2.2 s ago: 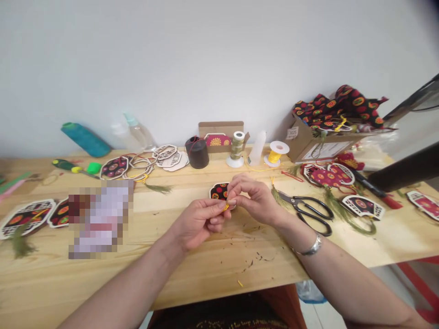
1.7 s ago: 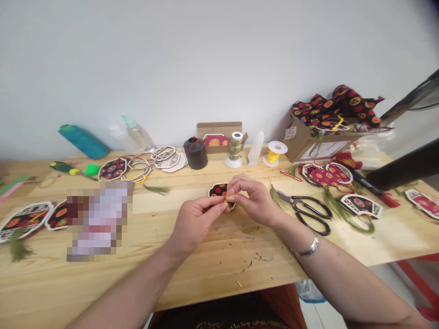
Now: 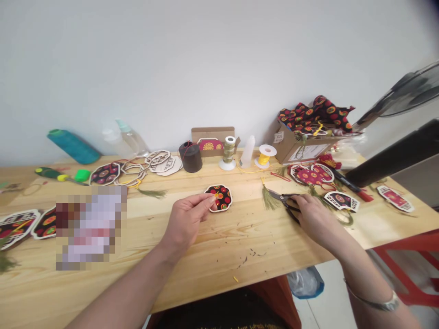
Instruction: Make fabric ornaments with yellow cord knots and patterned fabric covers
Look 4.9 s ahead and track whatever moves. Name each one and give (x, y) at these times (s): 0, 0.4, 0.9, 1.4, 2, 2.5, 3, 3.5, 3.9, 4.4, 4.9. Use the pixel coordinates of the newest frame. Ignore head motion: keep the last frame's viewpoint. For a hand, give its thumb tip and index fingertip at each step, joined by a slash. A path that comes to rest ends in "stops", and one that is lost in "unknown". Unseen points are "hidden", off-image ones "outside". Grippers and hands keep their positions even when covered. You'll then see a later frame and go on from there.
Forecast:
yellow knotted cord loop: (216, 196) (215, 197) (219, 199) (218, 200) (212, 196) (207, 191) (211, 193) (219, 197) (221, 202) (222, 199) (221, 197)
black-handled scissors: (289, 203) (314, 203) (245, 215) (240, 215) (305, 199) (300, 195) stops
left hand: (218, 198)/(218, 201) (217, 198)/(217, 201) (219, 201)/(222, 202) (218, 202)/(223, 204) (216, 197)/(216, 200) (213, 189)/(211, 191) (215, 194)/(215, 198) (219, 199)/(221, 206) (222, 203)/(223, 211) (223, 202)/(226, 206) (223, 201)/(223, 196)
right hand: (298, 209)/(291, 200) (317, 211)/(316, 208) (238, 228)/(249, 222) (239, 223)/(243, 224) (302, 203)/(311, 206) (268, 182)/(271, 185) (256, 180)/(253, 185) (222, 198)/(220, 194) (221, 201)/(221, 200) (221, 196)/(224, 201) (223, 194)/(223, 198)

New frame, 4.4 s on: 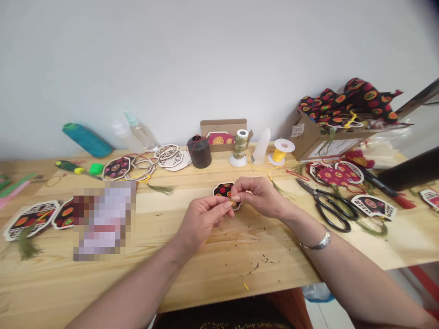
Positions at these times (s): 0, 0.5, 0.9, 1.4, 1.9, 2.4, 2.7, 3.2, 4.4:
left hand: (234, 203)/(236, 208) (233, 202)/(234, 195) (231, 201)/(234, 197) (229, 201)/(233, 199) (227, 201)/(231, 204) (228, 200)/(229, 205) (229, 200)/(230, 206) (230, 200)/(231, 203) (227, 200)/(230, 199)

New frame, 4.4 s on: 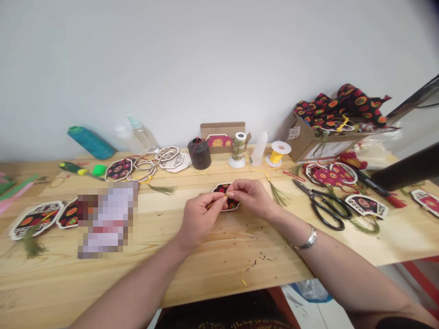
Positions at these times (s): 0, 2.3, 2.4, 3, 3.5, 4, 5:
translucent white glue bottle: (259, 148) hidden (264, 223) (274, 199) (266, 196) stops
left hand: (226, 199)/(229, 198) (221, 191)/(222, 194) (222, 191)/(223, 194) (223, 192)/(224, 192) stops

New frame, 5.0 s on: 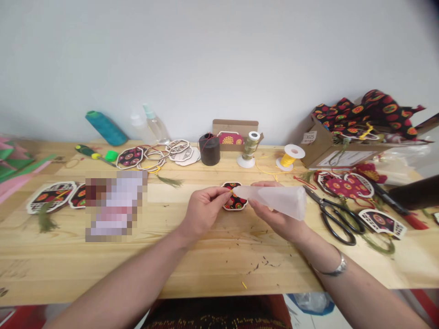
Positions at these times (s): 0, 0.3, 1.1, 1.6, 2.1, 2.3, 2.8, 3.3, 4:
translucent white glue bottle: (274, 199) (274, 200) (275, 200) (273, 201) (275, 199) (281, 197) (272, 199) (275, 201) (291, 165)
right hand: (251, 203)/(253, 188) (250, 204)/(252, 188) (250, 203)/(252, 187) (250, 204)/(252, 188) (252, 202)/(254, 186) (255, 198)/(258, 183) (250, 203)/(251, 187) (251, 205)/(252, 188) (276, 181)/(303, 143)

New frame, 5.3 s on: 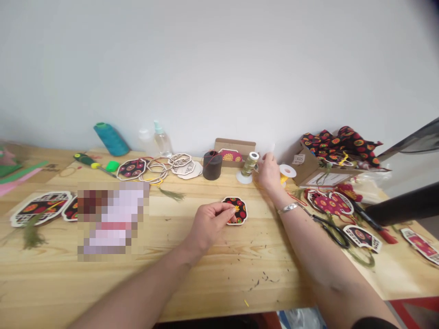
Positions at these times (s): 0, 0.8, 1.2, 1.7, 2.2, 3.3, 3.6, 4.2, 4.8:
yellow knotted cord loop: (235, 208) (235, 209) (236, 208) (237, 207) (241, 213) stops
left hand: (237, 209)/(238, 214) (238, 209)/(238, 214) (238, 209)/(238, 214) (239, 208)/(238, 212) (243, 215)/(242, 220) (244, 218)/(244, 221) (243, 215)/(242, 220) (245, 217)/(244, 221) (240, 217)/(242, 223)
right hand: (260, 162)/(261, 159) (264, 167)/(263, 161) (265, 171)/(264, 164) (244, 202)/(240, 202) (242, 215)/(239, 207) (245, 210)/(244, 217) (245, 209)/(241, 208) (243, 211)/(244, 217) (244, 210)/(245, 217)

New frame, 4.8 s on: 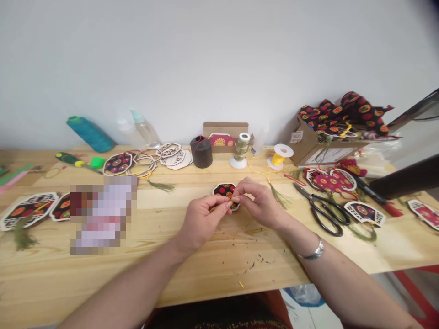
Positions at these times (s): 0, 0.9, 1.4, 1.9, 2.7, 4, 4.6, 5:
right hand: (234, 196)/(235, 203) (236, 191)/(234, 196) (232, 200)/(233, 201) (233, 194)/(235, 201) (232, 195)/(234, 201) (235, 195)/(235, 204) (245, 181)/(245, 194) (233, 202)/(228, 197)

